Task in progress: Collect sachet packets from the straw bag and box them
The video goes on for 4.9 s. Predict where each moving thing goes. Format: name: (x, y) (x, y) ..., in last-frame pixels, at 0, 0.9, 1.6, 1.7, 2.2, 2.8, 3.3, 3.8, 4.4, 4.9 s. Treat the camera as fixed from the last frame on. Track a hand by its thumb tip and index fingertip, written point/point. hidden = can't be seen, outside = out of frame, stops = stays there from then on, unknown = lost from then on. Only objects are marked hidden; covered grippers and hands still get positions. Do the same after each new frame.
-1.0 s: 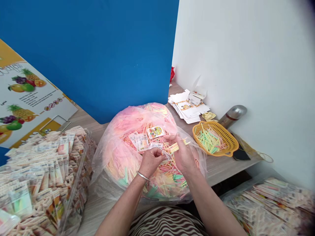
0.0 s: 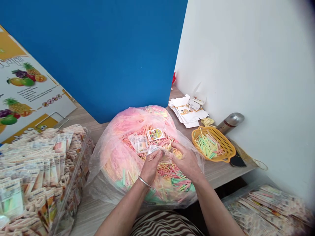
clear printed sachet: (157, 152) (143, 144) (149, 143) stops
clear printed sachet: hidden hidden hidden hidden hidden hidden (158, 149) (161, 148) (169, 149) (157, 147)
bunch of pastel straws: hidden hidden (180, 151) (180, 153) (179, 156) (197, 152) (182, 153) (171, 153) (175, 148) hidden
left hand: (163, 151)/(167, 156) (139, 138)/(136, 134) (165, 146)/(170, 147) (165, 146)/(173, 149) (175, 155)/(176, 155) (164, 156)/(163, 149) (154, 151)/(153, 153) (161, 154)/(157, 158) (170, 155)/(164, 159) (153, 144)/(154, 149)
right hand: (167, 151)/(166, 146) (180, 157)/(175, 154) (174, 149)/(173, 149) (172, 150)/(170, 152) (170, 152)/(163, 146) (190, 145)/(182, 142) (175, 147)/(170, 148) (167, 149)/(164, 154) (169, 140)/(158, 144) (175, 145)/(170, 143)

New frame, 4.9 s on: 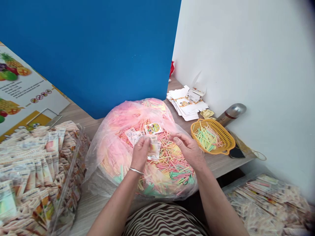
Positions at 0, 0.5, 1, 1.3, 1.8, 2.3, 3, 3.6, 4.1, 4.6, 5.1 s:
clear printed sachet: (152, 144) (140, 139) stops
bunch of pastel straws: hidden hidden (180, 146) (178, 149) (177, 148) (184, 150) (160, 143) (165, 149) (178, 134) (173, 138) (167, 144)
left hand: (150, 140)/(151, 144) (136, 138)/(135, 132) (142, 137)/(140, 130) (168, 142)/(170, 140) (163, 139)/(171, 143) (161, 147)/(158, 141) (154, 151)/(151, 141) (160, 148)/(159, 151) (161, 147)/(154, 153) (165, 152)/(158, 155) (164, 148)/(166, 154)
right hand: (173, 141)/(168, 138) (179, 150)/(173, 148) (178, 145)/(175, 145) (173, 148)/(174, 153) (170, 146)/(170, 153) (176, 143)/(169, 146) (158, 143)/(159, 142) (167, 150)/(163, 147) (178, 124)/(164, 128) (173, 128)/(160, 134) (157, 142)/(155, 138)

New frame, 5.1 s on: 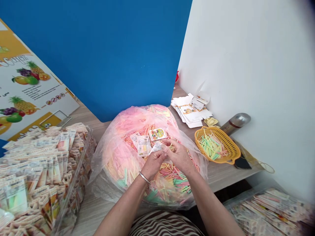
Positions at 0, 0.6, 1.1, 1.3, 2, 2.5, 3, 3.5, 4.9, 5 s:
clear printed sachet: (158, 148) (145, 144) (145, 143) (145, 143) (145, 143) (145, 143) (145, 143) (145, 143) hidden hidden
clear printed sachet: hidden hidden hidden hidden hidden hidden (159, 149) (165, 147) (144, 145) (144, 146)
bunch of pastel straws: hidden hidden hidden (183, 151) (179, 157) (186, 149) (181, 148) (179, 139) hidden hidden
left hand: (169, 152)/(171, 159) (143, 140)/(141, 138) (140, 142)/(137, 134) (149, 143)/(148, 136) (164, 148)/(178, 152) (158, 152)/(157, 146) (157, 147)/(158, 148) (167, 151)/(163, 153) (139, 143)/(137, 136) (139, 143)/(136, 136)
right hand: (162, 147)/(161, 143) (185, 158)/(179, 154) (185, 157)/(181, 154) (185, 154)/(182, 153) (172, 151)/(171, 157) (182, 146)/(183, 154) (176, 145)/(172, 147) (181, 129)/(167, 131) (182, 155)/(177, 152) (182, 155)/(177, 152)

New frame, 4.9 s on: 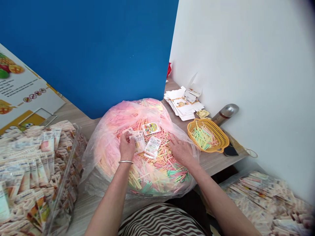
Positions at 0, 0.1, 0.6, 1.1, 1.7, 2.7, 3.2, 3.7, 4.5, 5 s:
clear printed sachet: hidden hidden hidden hidden hidden (152, 140) (156, 141) (158, 144) (141, 141) (138, 141)
bunch of pastel straws: hidden hidden (173, 145) (172, 153) (171, 139) (173, 138) (168, 144) (168, 141) hidden hidden
left hand: (132, 138)/(129, 132) (132, 138)/(129, 132) (158, 143)/(160, 138) (158, 142)/(172, 146) (153, 146)/(152, 139) (150, 140)/(150, 141) (158, 146)/(154, 151) (165, 150)/(159, 152) (140, 138)/(141, 136) (132, 136)/(126, 129)
right hand: (175, 148)/(170, 145) (176, 148)/(170, 146) (171, 146)/(169, 149) (166, 147)/(164, 151) (168, 137)/(169, 140) (170, 138)/(167, 143) (160, 142)/(163, 148) (171, 129)/(160, 130) (172, 140)/(167, 139) (175, 149)/(169, 146)

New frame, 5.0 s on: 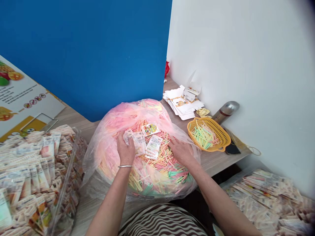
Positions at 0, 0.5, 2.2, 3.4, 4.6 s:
bunch of pastel straws: hidden hidden hidden (179, 148) (185, 141)
left hand: (131, 138)/(125, 131) (135, 137)/(131, 130) (156, 145)/(157, 146) (155, 146)/(154, 138) (163, 152)/(155, 155)
right hand: (175, 149)/(169, 146) (175, 145)/(172, 145) (171, 140)/(170, 143) (172, 143)/(168, 146) (175, 136)/(168, 142)

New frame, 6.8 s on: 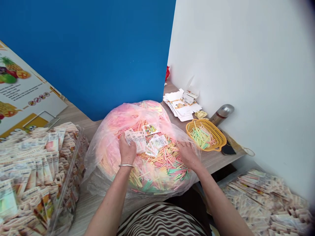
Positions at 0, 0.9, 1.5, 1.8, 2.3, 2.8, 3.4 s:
bunch of pastel straws: hidden (176, 143) (173, 150) (175, 149) (168, 148) (183, 146) (170, 145)
left hand: (132, 141)/(127, 131) (160, 142)/(157, 138) (160, 144)/(166, 144) (172, 150)/(172, 151) (174, 149)/(165, 139) (157, 143)/(156, 139) (160, 148)/(156, 153)
right hand: (182, 151)/(176, 144) (170, 142)/(170, 148) (166, 145)/(160, 144) (167, 146)/(160, 141) (166, 146)/(162, 150) (177, 141)/(175, 147) (163, 144)/(166, 150)

